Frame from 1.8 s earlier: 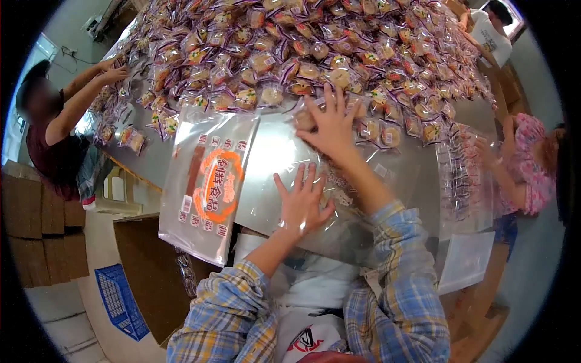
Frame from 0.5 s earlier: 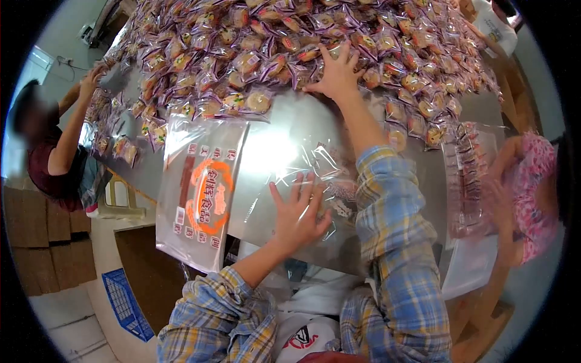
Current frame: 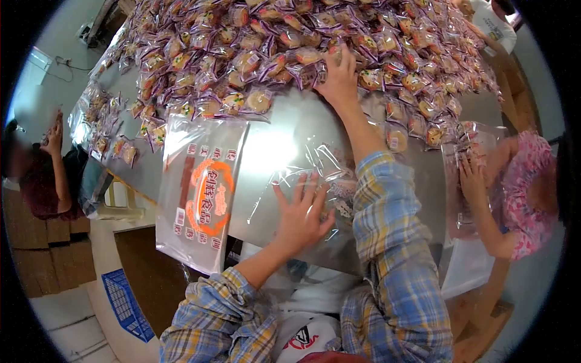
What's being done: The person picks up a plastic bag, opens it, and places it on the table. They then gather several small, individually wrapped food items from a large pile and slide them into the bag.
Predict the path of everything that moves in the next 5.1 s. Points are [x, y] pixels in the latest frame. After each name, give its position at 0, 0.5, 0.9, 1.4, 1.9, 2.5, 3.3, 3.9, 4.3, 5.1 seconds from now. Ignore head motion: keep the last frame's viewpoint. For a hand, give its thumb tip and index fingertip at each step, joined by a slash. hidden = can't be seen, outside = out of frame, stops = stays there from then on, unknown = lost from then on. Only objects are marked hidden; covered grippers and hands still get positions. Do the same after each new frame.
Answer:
clear printed plastic bag: [329, 192] [329, 191] [329, 193] [334, 197] [345, 201] [356, 236] [324, 253] [329, 244] [322, 261] [282, 239]
pastry in purple-edged wrapper: hidden [333, 45] [350, 42] [360, 58] [368, 267] [344, 321] [351, 331] [321, 312] [319, 276] [317, 245]
pastry in purple-edged wrapper: hidden hidden hidden [372, 37] [378, 291] [354, 326] [357, 332] [329, 305] [339, 277] [327, 250]
left hand: [330, 213]/[324, 185] [331, 212]/[324, 185] [330, 212]/[323, 184] [331, 211]/[322, 183] [329, 212]/[316, 180] [332, 248]/[326, 225] [306, 295]/[314, 290] [292, 266]/[303, 254] [292, 274]/[301, 262] [283, 283]/[286, 274]
right hand: [314, 83]/[322, 52] [325, 70]/[339, 56] [336, 61]/[355, 55] [357, 57]/[365, 45] [348, 295]/[368, 272] [334, 329]/[344, 330] [338, 331]/[352, 325] [320, 321]/[326, 311] [332, 295]/[334, 282] [329, 263]/[330, 247]

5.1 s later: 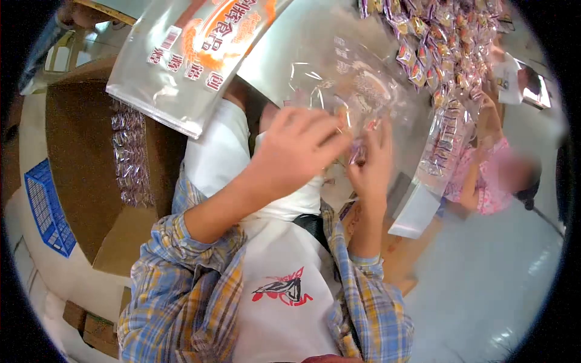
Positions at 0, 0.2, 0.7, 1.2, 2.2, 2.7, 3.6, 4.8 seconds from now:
clear printed plastic bag: [359, 91] [348, 84] [367, 106] [379, 124] [383, 126] [384, 130] [378, 120] [382, 122]
pastry in purple-edged wrapper: [343, 123] [329, 143] [336, 143] [387, 127] [354, 139] [339, 88] [352, 63] [345, 67]
pastry in purple-edged wrapper: [370, 129] [354, 140] [361, 148] hidden hidden [402, 195] stops
left hand: [328, 150]/[345, 136] [296, 122]/[305, 104] [325, 164]/[337, 148] [339, 181]/[353, 171] [331, 166]/[342, 157] [334, 174]/[354, 165] [310, 153]/[325, 133] [334, 159]/[356, 141]
right hand: [350, 148]/[359, 129] [340, 168]/[347, 151] [345, 167]/[349, 147] [377, 155]/[394, 141] [350, 147]/[359, 128] [335, 105]/[343, 76] [327, 71]/[355, 51] [336, 74]/[357, 53]

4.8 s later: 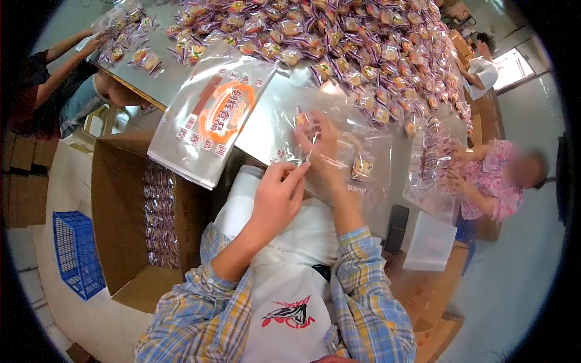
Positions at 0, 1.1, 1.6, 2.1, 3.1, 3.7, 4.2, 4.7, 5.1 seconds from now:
clear printed plastic bag: [334, 152] [338, 145] [326, 144] [330, 149] [319, 151] [321, 146] [330, 157] [324, 156] [326, 150]
pastry in purple-edged wrapper: [304, 124] [295, 114] [294, 115] [299, 115] [288, 119] [272, 109] [270, 109] [272, 107] [276, 108]
pastry in purple-edged wrapper: [356, 193] [356, 193] [356, 193] [356, 193] [356, 193] [356, 193] [338, 180] [321, 167] [317, 138]
left hand: [298, 183]/[306, 164] [297, 183]/[295, 161] [274, 180]/[279, 163] [282, 196]/[285, 182] [263, 163]/[254, 138] [292, 114]/[266, 92] [285, 112]/[267, 91] [285, 114]/[269, 95] [285, 114]/[273, 96]
right hand: [299, 131]/[310, 112] [289, 122]/[288, 92] [287, 119]/[287, 104] [291, 114]/[301, 93] [281, 123]/[297, 107] [275, 124]/[287, 104] [321, 201]/[330, 177] [324, 176]/[316, 158] [300, 146]/[308, 123]

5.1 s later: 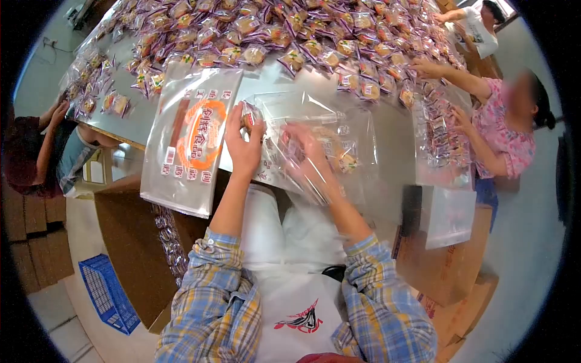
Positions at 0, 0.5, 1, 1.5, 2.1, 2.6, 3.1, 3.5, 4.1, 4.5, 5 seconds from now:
clear printed plastic bag: [313, 150] [312, 143] [310, 141] [313, 141] [317, 144] [321, 149] [319, 153] [320, 154] [317, 145] [317, 133] [317, 138]
pastry in purple-edged wrapper: [249, 118] [251, 119] [252, 119] [253, 118] [253, 109] [260, 105] [258, 105] [259, 107] [257, 105] [253, 103] [253, 110]
pastry in purple-edged wrapper: [292, 147] [289, 123] [299, 123] [273, 117] [271, 109] [285, 106] stops
pastry in purple-edged wrapper: [345, 162] [345, 162] [345, 162] [345, 162] [345, 162] [350, 158] [309, 158] [302, 148] [276, 111] [276, 108] [269, 107]
left hand: [259, 122]/[242, 106] [262, 123]/[242, 103] [264, 125]/[246, 106] [255, 127]/[239, 111] [256, 128]/[252, 111] [264, 127]/[261, 114] [262, 129]/[259, 114] [264, 129]/[260, 114] [263, 129]/[258, 112] [264, 126]/[253, 106] [261, 120]/[243, 108]
right hand: [282, 154]/[285, 126] [284, 132]/[282, 94] [305, 135]/[308, 101] [271, 128]/[279, 99] [268, 126]/[277, 100] [345, 163]/[353, 141] [299, 160]/[312, 137] [291, 156]/[315, 130] [273, 126]/[282, 97] [273, 114]/[277, 94] [269, 120]/[278, 98]

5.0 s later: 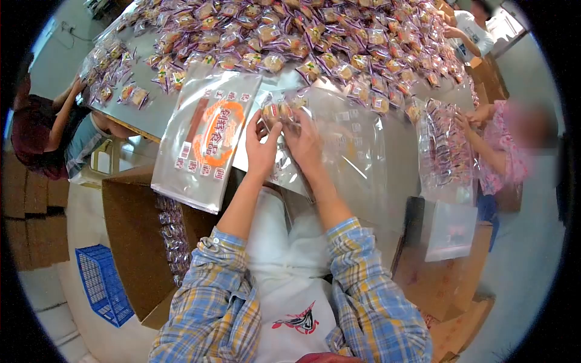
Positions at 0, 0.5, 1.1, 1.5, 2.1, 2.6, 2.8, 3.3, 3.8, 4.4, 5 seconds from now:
clear printed plastic bag: [329, 145] [323, 138] [331, 155] [328, 152] [328, 153] [329, 155] [330, 155] [327, 156] [331, 166] [326, 162] [324, 164]
pastry in purple-edged wrapper: [271, 113] [269, 113] [276, 119] [272, 120] [274, 116] [275, 116] [274, 118] [275, 115] [277, 128] [272, 122] [274, 118]
pastry in purple-edged wrapper: [300, 102] [299, 100] [309, 120] [304, 120] [307, 119] [304, 116] [303, 115] [301, 113] [313, 128] [301, 122] [301, 120]
pastry in purple-edged wrapper: [286, 113] [287, 108] [294, 118] [288, 118] [290, 117] [289, 117] [288, 116] [288, 116] [297, 128] [288, 122] [288, 117]
left hand: [278, 123]/[261, 111] [284, 116]/[255, 102] [292, 129]/[268, 112] [264, 128]/[259, 115] [277, 137]/[266, 116] [277, 137]/[265, 117] [282, 139]/[266, 115] [282, 140]/[263, 121] [269, 117]/[257, 106] [270, 114]/[263, 102] [272, 136]/[261, 118]
right hand: [285, 125]/[295, 104] [297, 121]/[293, 100] [301, 129]/[319, 110] [289, 134]/[304, 111] [305, 135]/[312, 115] [293, 137]/[307, 112] [292, 139]/[300, 113] [298, 137]/[309, 117] [308, 140]/[322, 122] [289, 139]/[309, 112] [290, 135]/[310, 114]

